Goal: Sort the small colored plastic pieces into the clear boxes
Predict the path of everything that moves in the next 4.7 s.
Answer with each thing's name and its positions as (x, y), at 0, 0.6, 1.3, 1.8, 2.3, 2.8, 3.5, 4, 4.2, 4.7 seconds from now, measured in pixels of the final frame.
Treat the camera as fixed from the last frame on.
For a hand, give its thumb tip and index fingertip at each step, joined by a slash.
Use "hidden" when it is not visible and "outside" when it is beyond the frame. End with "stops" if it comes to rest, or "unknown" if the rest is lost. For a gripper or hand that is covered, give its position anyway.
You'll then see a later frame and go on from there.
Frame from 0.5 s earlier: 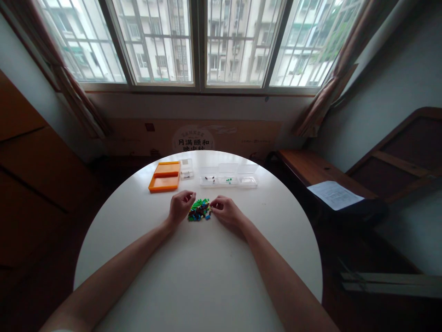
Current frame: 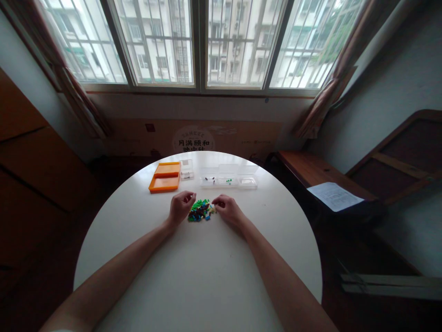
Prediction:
small yellow plastic piece: (213, 210) (211, 210) (208, 202) (205, 204) stops
left hand: (196, 195)/(195, 198) (196, 196)/(195, 198) (204, 208)/(206, 203) stops

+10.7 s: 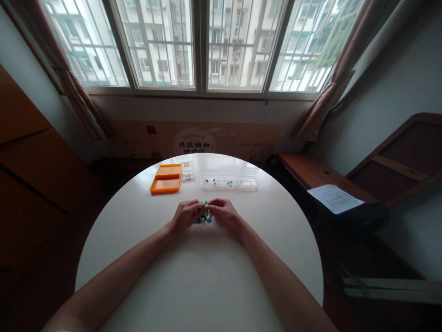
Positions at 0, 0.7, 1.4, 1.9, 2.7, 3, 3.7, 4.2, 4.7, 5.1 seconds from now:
small yellow plastic piece: (207, 207) (206, 207) (206, 207) (207, 207) (207, 206) (206, 206) (189, 191) (190, 175) (189, 168) hidden
left hand: (205, 210)/(206, 208) (206, 211)/(206, 209) (206, 211)/(206, 208) (206, 211)/(207, 208) (205, 211)/(207, 206) (205, 211)/(207, 206) (192, 191)/(190, 191) (190, 175)/(188, 175) (189, 169)/(188, 168) (194, 185)/(193, 179)
right hand: (208, 207)/(208, 206) (209, 208)/(208, 206) (209, 208)/(207, 206) (209, 207)/(208, 205) (210, 208)/(208, 205) (210, 207)/(209, 205) (221, 196)/(219, 196) stops

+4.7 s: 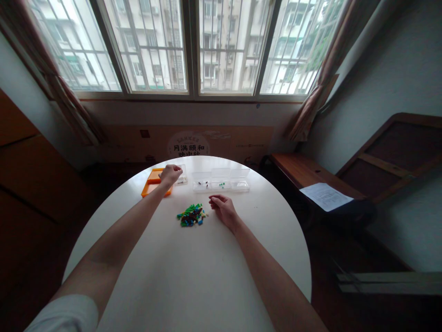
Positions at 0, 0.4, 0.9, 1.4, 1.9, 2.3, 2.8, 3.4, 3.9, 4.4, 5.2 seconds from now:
left hand: (181, 172)/(181, 172) (186, 188)/(186, 182) (187, 190)/(187, 182) (188, 200)/(190, 199) (184, 201)/(186, 201) (186, 203)/(187, 204) stops
right hand: (212, 198)/(210, 198) (212, 198)/(210, 198) (211, 198)/(210, 198) (209, 201)/(206, 200) (206, 211)/(203, 210) stops

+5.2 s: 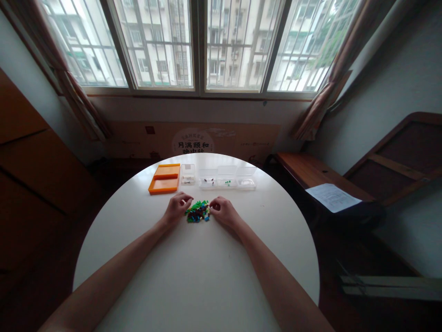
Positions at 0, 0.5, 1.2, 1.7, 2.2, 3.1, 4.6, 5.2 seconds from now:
small blue plastic piece: hidden (212, 204) (205, 207) stops
left hand: (192, 200)/(194, 201) (192, 199)/(194, 200) (202, 211)/(204, 207) (202, 211)/(204, 209) stops

